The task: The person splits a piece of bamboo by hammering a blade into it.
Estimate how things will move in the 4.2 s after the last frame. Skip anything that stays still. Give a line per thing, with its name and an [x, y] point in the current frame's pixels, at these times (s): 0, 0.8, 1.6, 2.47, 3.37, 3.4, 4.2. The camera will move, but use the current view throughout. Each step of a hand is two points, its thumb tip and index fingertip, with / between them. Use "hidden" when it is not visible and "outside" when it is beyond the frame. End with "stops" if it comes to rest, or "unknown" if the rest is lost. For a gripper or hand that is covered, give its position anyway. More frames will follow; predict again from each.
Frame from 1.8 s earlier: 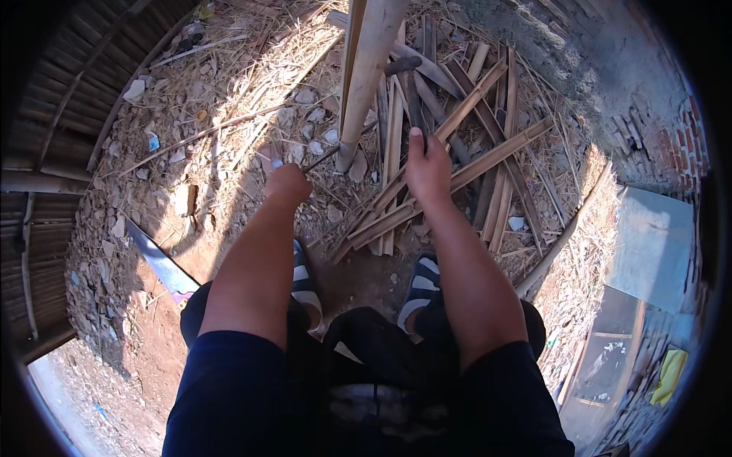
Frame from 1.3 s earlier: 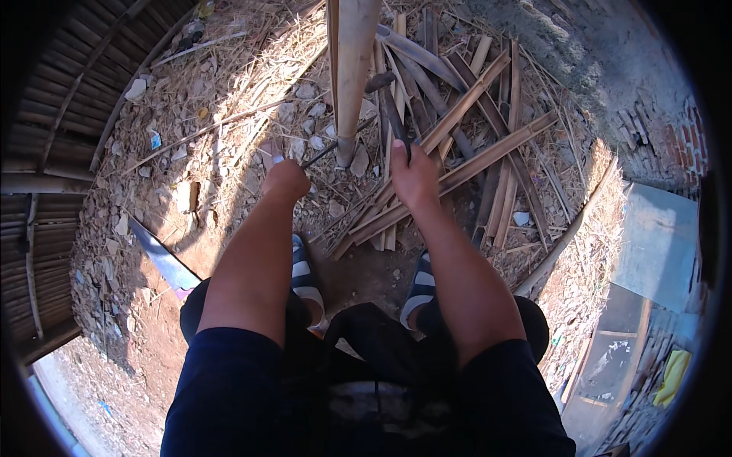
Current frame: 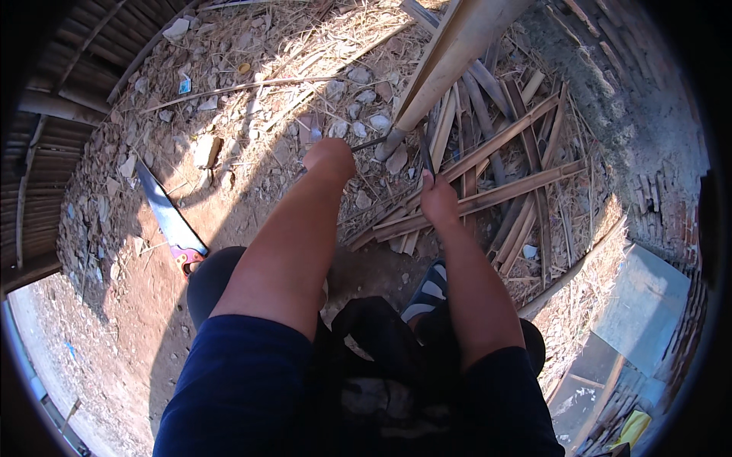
machete with wooden handle: [366, 145] [372, 147] [427, 130] [421, 125] [241, 159] [246, 169] [246, 169]
hammer with dark handle: [426, 154] [439, 150] [538, 194] [537, 199] [551, 189] [548, 185] [576, 200]
wide split bamboo piece: [454, 65] [511, 67] [590, 169] [488, 307] [489, 319] [490, 319] [498, 350]
narrow split bamboo piece: [430, 55] [450, 44] [468, 25] [265, 86] stops
left hand: [345, 163]/[337, 156] [354, 166]/[349, 161] [402, 169]/[399, 160] [406, 152]/[398, 150] [233, 155]/[213, 136] [240, 152]/[221, 129] [495, 343]/[509, 334]
right hand: [427, 168]/[432, 179] [441, 168]/[434, 186] [547, 210]/[528, 228] [541, 205]/[528, 221] [550, 198]/[534, 216] [550, 197]/[534, 215] [575, 210]/[556, 224]

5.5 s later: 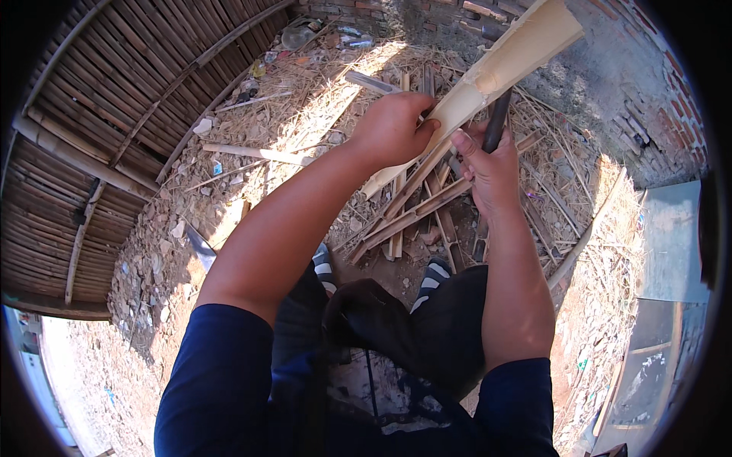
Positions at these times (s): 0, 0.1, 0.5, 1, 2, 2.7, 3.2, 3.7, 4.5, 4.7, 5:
machete with wooden handle: hidden hidden hidden [270, 216] [264, 210] [275, 171] [339, 186] [358, 178] [362, 172] [357, 159] [351, 139]
hammer with dark handle: [501, 109] [502, 116] [525, 85] [529, 83] [502, 58] [496, 103] [512, 129] [509, 126] [501, 123] [496, 118] [486, 103]
wide split bamboo piece: [469, 97] [470, 109] [471, 133] [454, 147] [426, 143] [459, 121] [479, 127] [479, 120] [476, 120] [465, 114] [446, 107]
left hand: [437, 128]/[431, 114] [440, 134]/[435, 116] [275, 176]/[273, 174] [270, 253]/[258, 247] [261, 243]/[248, 240] [230, 226]/[204, 215] [266, 248]/[234, 227] [282, 259]/[256, 230] [286, 260]/[264, 231] [281, 245]/[252, 216] [269, 233]/[249, 199]
right hand: [456, 133]/[476, 128] [458, 134]/[480, 128] [481, 137]/[498, 128] [515, 132]/[515, 131] [488, 119]/[488, 116] [437, 141]/[467, 124] [455, 148]/[482, 140] [453, 142]/[479, 136] [443, 147]/[472, 140] [434, 144]/[464, 135] [417, 145]/[448, 135]

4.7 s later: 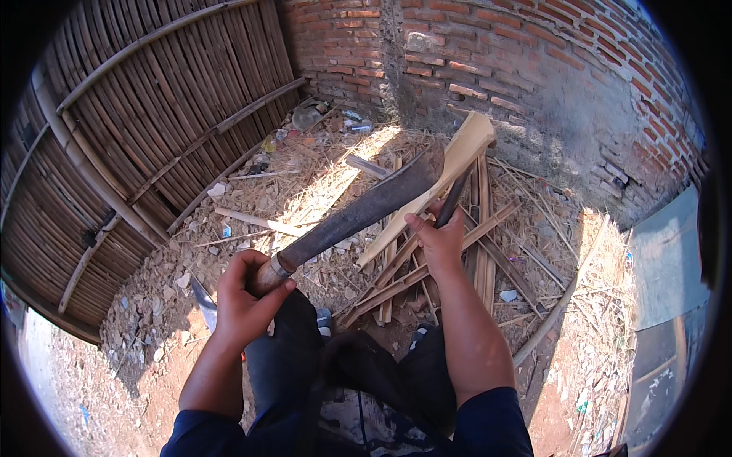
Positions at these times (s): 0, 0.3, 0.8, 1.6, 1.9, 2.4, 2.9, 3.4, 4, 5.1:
machete with wooden handle: [347, 223] [343, 208] [327, 171] [349, 115] [361, 122] [355, 106] [339, 112] [315, 110] [299, 111] [305, 149]
hammer with dark handle: [456, 190] [448, 179] [446, 173] [432, 172] [431, 171] [445, 176] [450, 134] [434, 121] [494, 99] [434, 126]
wide split bamboo piece: [432, 190] [417, 186] [406, 181] [396, 179] [396, 180] [391, 175] [377, 180] [368, 180] [330, 188] [352, 198]
left hand: [288, 284]/[268, 260] [280, 273]/[269, 246] [266, 262]/[244, 234] [269, 185]/[246, 153] [276, 185]/[256, 154] [274, 169]/[251, 140] [271, 184]/[243, 165] [256, 178]/[230, 164] [252, 182]/[227, 175] [262, 233]/[237, 201]
right hand: [407, 215]/[433, 206] [394, 216]/[420, 208] [386, 213]/[416, 205] [378, 215]/[407, 201] [377, 217]/[407, 203] [401, 216]/[424, 207] [374, 161]/[414, 162] [370, 157]/[401, 158] [482, 163]/[472, 181] [358, 160]/[391, 164]

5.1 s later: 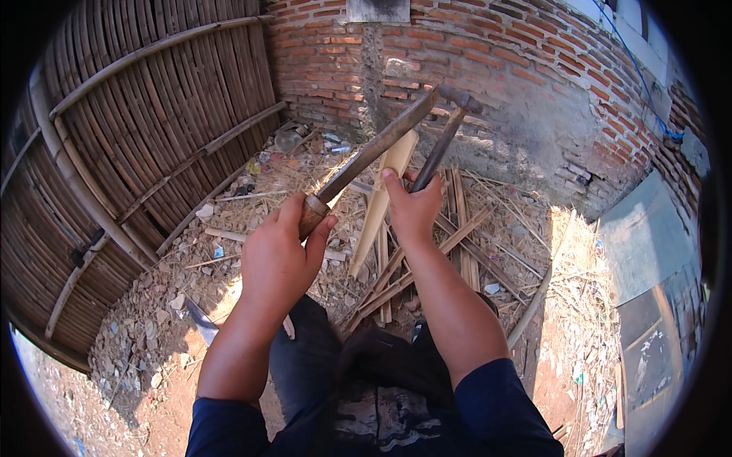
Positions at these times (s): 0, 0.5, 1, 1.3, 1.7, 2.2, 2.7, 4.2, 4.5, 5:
machete with wooden handle: [364, 158] [354, 152] [342, 132] [344, 133] [344, 133] [342, 139] [336, 137] [321, 151] [325, 152] [318, 150]
hammer with dark handle: [441, 144] [459, 143] [463, 109] [460, 104] [460, 103] [454, 93] [475, 53] [425, 103] [441, 94] [424, 110]
wide split bamboo piece: [380, 200] [375, 195] [369, 186] [371, 188] [369, 188] [367, 190] [361, 189] [347, 193] stops
left hand: [329, 222]/[299, 199] [312, 215]/[286, 188] [294, 188]/[268, 169] [299, 186]/[271, 175] [301, 185]/[273, 175] [300, 189]/[271, 182] [296, 189]/[267, 184] [282, 203]/[257, 187] [285, 204]/[259, 188] [279, 204]/[253, 193]
right hand: [387, 170]/[408, 173] [427, 179]/[431, 190] [490, 143]/[503, 152] [495, 123]/[509, 143] [484, 132]/[504, 148] [483, 118]/[503, 140] [506, 98]/[512, 130] [459, 129]/[479, 145] [462, 130]/[479, 151] [452, 134]/[474, 148]

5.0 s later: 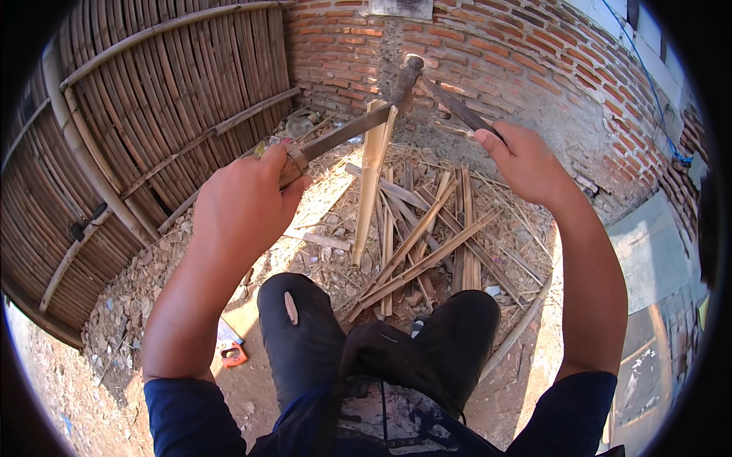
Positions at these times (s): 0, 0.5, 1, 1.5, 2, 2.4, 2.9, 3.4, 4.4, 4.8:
machete with wooden handle: [345, 133] [345, 137] [335, 123] [334, 120] [336, 124] [334, 125] [335, 128] [333, 134] [325, 131] [323, 132]
hammer with dark handle: [452, 104] [457, 90] [453, 91] [429, 55] [459, 44] [458, 69] [479, 40] [470, 51] [452, 58] [443, 65]
wide split bamboo piece: [371, 178] [371, 181] [361, 174] [359, 171] [363, 173] [362, 175] [364, 175] [360, 176] [353, 172] [351, 172]
left hand: [301, 183]/[274, 170] [300, 185]/[271, 175] [295, 170]/[267, 163] [298, 167]/[269, 165] [289, 175]/[268, 164] [254, 175]/[254, 155] [256, 180]/[259, 160] [253, 187]/[255, 170] [249, 196]/[244, 174] [248, 194]/[242, 174]
right hand: [478, 131]/[496, 147] [488, 113]/[504, 136] [486, 117]/[504, 141] [467, 93]/[477, 122] [495, 81]/[500, 108] [484, 92]/[498, 117] [489, 85]/[499, 116] [479, 98]/[488, 122] [473, 93]/[485, 114] [466, 92]/[482, 117]

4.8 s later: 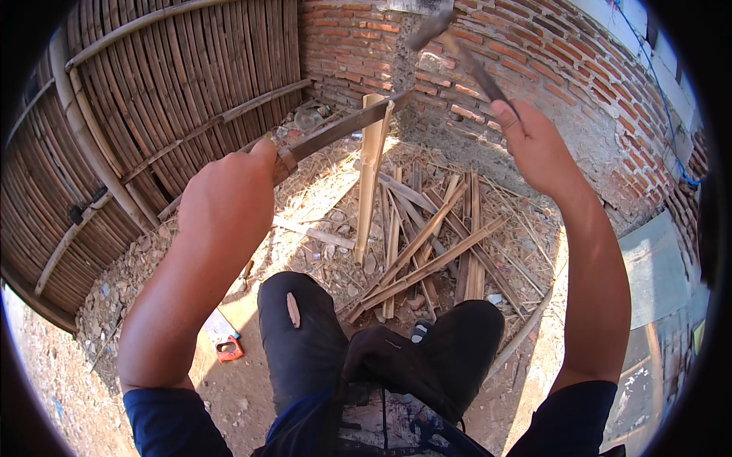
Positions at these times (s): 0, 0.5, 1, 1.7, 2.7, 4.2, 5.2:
machete with wooden handle: [341, 129] [335, 130] [329, 136] [362, 150] [373, 136] [365, 134] [357, 151]
hammer with dark handle: [475, 69] [443, 104] [490, 139] [476, 221] [504, 150] [536, 55] [466, 133]
wide split bamboo piece: [368, 175] [365, 177] [370, 177] [391, 185] [397, 176] [395, 178] [387, 178]
left hand: [254, 191]/[249, 169] [244, 186]/[246, 170] [262, 188]/[249, 167] [310, 216]/[294, 204] [319, 192]/[295, 175] [309, 186]/[283, 169] [299, 199]/[279, 178]
right hand: [498, 100]/[509, 127] [477, 120]/[492, 143] [499, 180]/[485, 202] [480, 248]/[468, 263] [533, 176]/[541, 183] [536, 111]/[539, 135] [493, 150]/[505, 164]

